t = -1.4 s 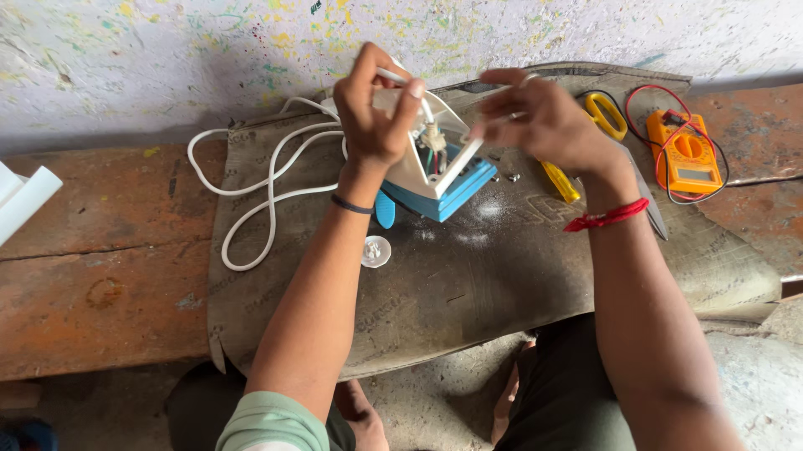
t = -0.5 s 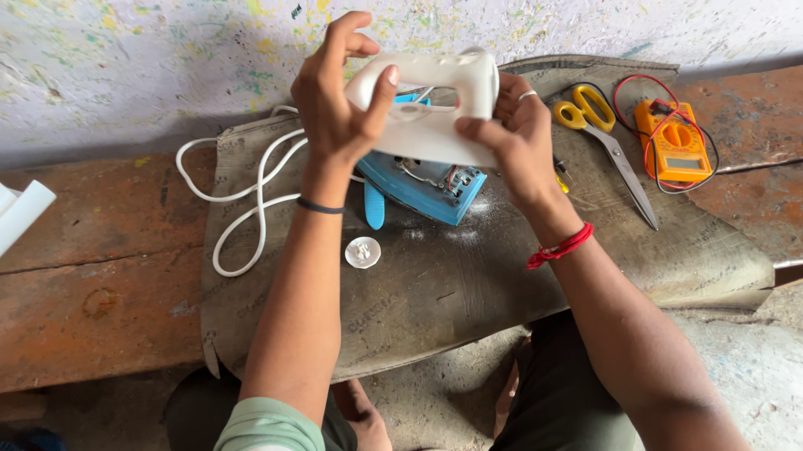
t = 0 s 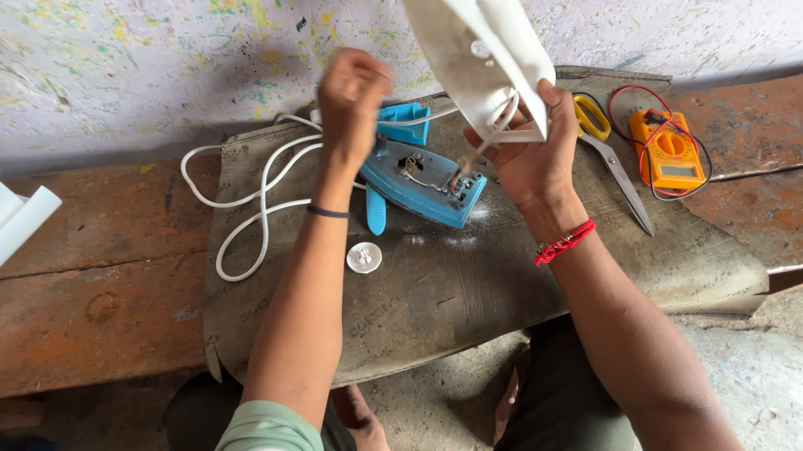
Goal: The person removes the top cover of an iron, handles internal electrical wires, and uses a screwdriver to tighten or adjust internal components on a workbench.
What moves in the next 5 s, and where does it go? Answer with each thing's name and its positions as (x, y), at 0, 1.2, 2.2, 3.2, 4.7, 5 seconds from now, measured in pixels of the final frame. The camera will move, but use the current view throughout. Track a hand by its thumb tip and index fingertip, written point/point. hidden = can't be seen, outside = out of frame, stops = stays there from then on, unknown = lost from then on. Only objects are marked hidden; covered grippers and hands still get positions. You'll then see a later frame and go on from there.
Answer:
white iron top cover: (483, 63) (487, 66) (458, 103) (442, 108) (454, 115) (465, 132)
blue iron base: (422, 179) (408, 201) (432, 190) stops
white power cord with plug: (483, 145) (459, 161) (477, 153) (477, 153) (477, 153) (496, 172)
left hand: (388, 68)/(380, 66) (455, 167)/(448, 182) (420, 105)/(412, 101) (381, 111)/(377, 112) (391, 103)/(393, 112) (406, 115)/(404, 124)
right hand: (549, 85)/(503, 84) (538, 92)/(498, 97) (521, 104)/(543, 92) (494, 123)/(509, 129) (468, 189)/(487, 161) (508, 99)/(509, 103)

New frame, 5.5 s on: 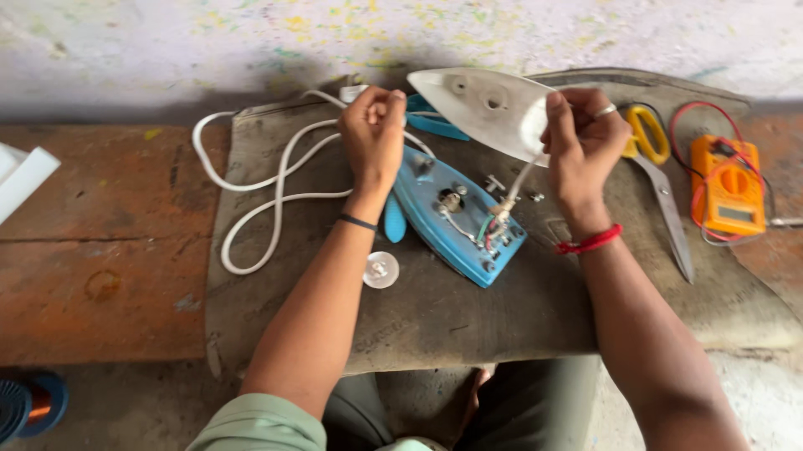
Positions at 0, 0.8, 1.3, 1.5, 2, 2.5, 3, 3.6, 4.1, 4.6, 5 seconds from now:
white iron top cover: (492, 110) (462, 77) (454, 80) (453, 81) (455, 75) (456, 77) (457, 69) stops
blue iron base: (457, 214) (457, 214) (457, 214) (457, 214) (443, 181) (411, 154) stops
white power cord with plug: (522, 178) (507, 132) (496, 129) (490, 139) (494, 134) (480, 118) (467, 116) (457, 114) stops
left hand: (398, 92)/(397, 110) (398, 94)/(396, 99) (408, 110)/(400, 115) (405, 113)/(399, 121) (436, 152)/(420, 131) (387, 120)/(372, 115) (402, 124)/(401, 125) (450, 145)/(446, 142) (442, 142)/(441, 124) stops
right hand: (555, 94)/(552, 106) (578, 26)/(562, 48) (561, 30)/(547, 54) (554, 36)/(542, 60) (547, 31)/(535, 58) (515, 47)/(516, 55) (451, 137)/(448, 130) (459, 127)/(457, 116) (470, 126)/(463, 112) (472, 119)/(466, 113) (479, 115)/(476, 114)

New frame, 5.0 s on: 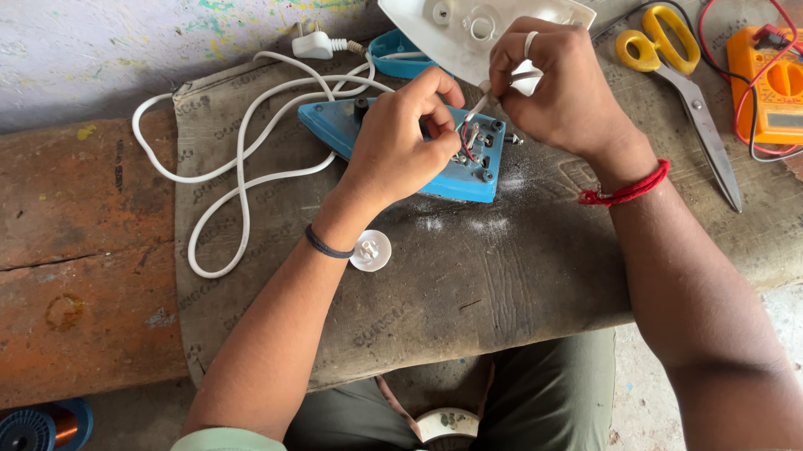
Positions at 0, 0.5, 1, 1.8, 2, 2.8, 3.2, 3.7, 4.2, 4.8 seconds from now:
left hand: (455, 132)/(453, 108) (454, 131)/(457, 112) (461, 128)/(461, 109) (454, 125)/(452, 106) (451, 123)/(453, 103) (450, 136)/(464, 108) (459, 133)/(468, 99) (465, 135)/(471, 103) (450, 134)/(465, 86) (459, 138)/(472, 96)
right hand: (507, 91)/(504, 90) (524, 92)/(498, 71) (512, 100)/(499, 77) (485, 127)/(476, 109) (478, 129)/(466, 108) (487, 124)/(476, 110) (474, 97)/(473, 105) (466, 108)/(466, 109) (464, 101)/(468, 97) (482, 103)/(472, 62)

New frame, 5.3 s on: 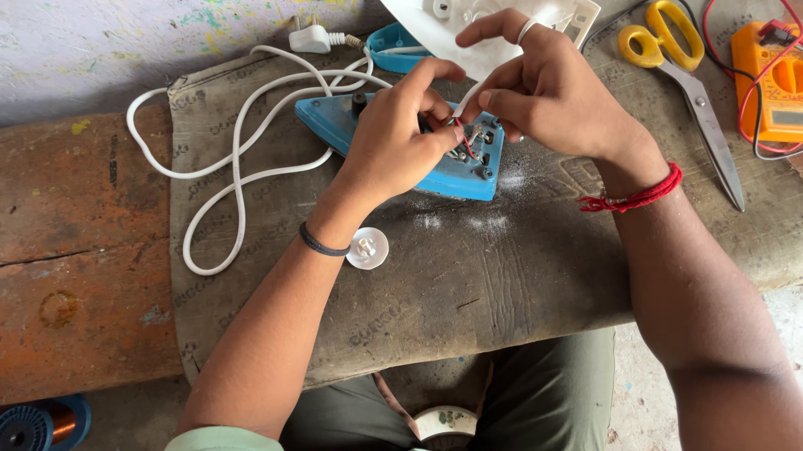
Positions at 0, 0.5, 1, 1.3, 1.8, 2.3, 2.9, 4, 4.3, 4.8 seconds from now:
white power cord with plug: (467, 101) (467, 103) (456, 115) (454, 114) (461, 108) (465, 125) (464, 128) (463, 125) (470, 126) (473, 131)
left hand: (459, 131)/(459, 79) (447, 120)/(450, 84) (355, 42)/(361, 46) (316, 46)/(329, 46) (312, 41)/(340, 62) (314, 45)/(340, 65) (430, 91)/(421, 110) (379, 60)/(386, 83) (367, 56)/(376, 79) (333, 63)/(347, 74)
right hand: (485, 100)/(464, 41) (474, 119)/(458, 80) (475, 126)/(460, 116) (474, 126)/(459, 112) (464, 112)/(447, 88) (458, 112)/(451, 107) (459, 111)/(461, 108) (467, 159)/(452, 127) (476, 150)/(461, 136) (472, 137)/(468, 138)

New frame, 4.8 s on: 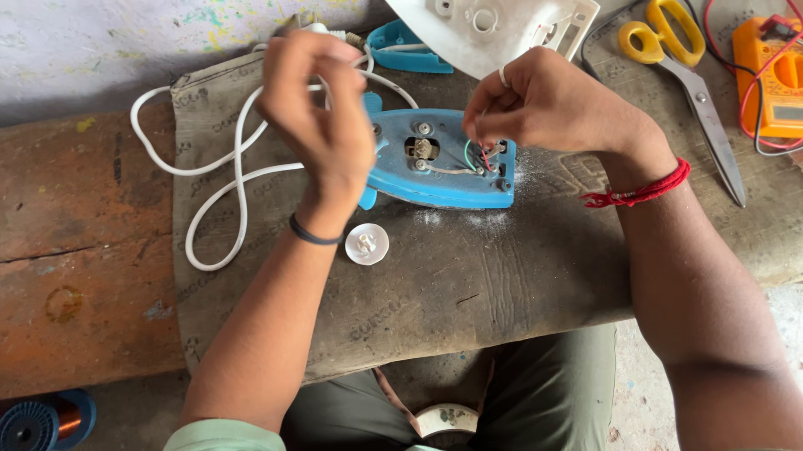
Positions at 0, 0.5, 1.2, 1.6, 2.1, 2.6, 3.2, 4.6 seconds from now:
yellow screwdriver: (570, 72) (570, 72) (624, 11) (622, 19) (605, 16) (586, 13) (589, 47) (590, 59)
white power cord with plug: (477, 125) (494, 96) stops
left hand: (338, 55)/(351, 66) (477, 110)/(464, 121) (484, 143)/(477, 147) (479, 142)/(473, 149) (481, 152)/(482, 148) (479, 137)/(477, 140) (482, 135)/(496, 131) (484, 137)/(500, 133)

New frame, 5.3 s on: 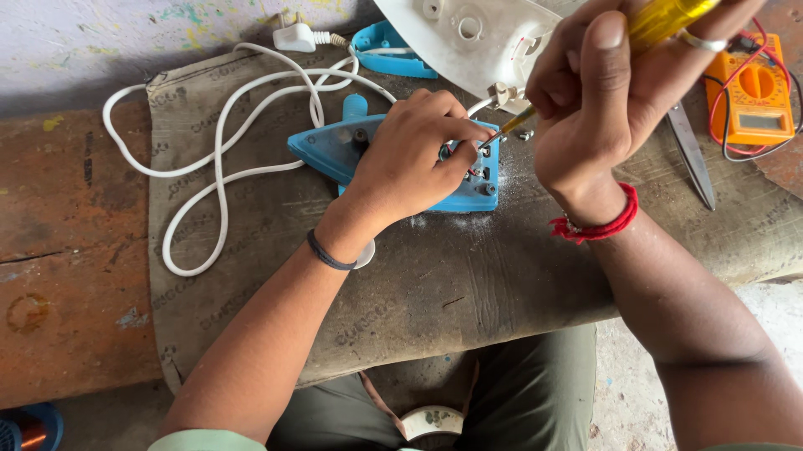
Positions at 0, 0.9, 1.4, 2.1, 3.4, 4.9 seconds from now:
yellow screwdriver: (602, 56) (588, 65) (580, 67) (591, 74) (578, 42) (615, 48)
left hand: (473, 148)/(486, 146) (473, 145)/(492, 139) (470, 147)/(486, 149) (499, 145)/(506, 136) (508, 142)/(494, 130) (457, 162)/(448, 166)
right hand: (611, 27)/outside outside/(633, 18) (613, 1)/(590, 42) (720, 11)/(577, 82) outside/(590, 40) outside/(626, 77)

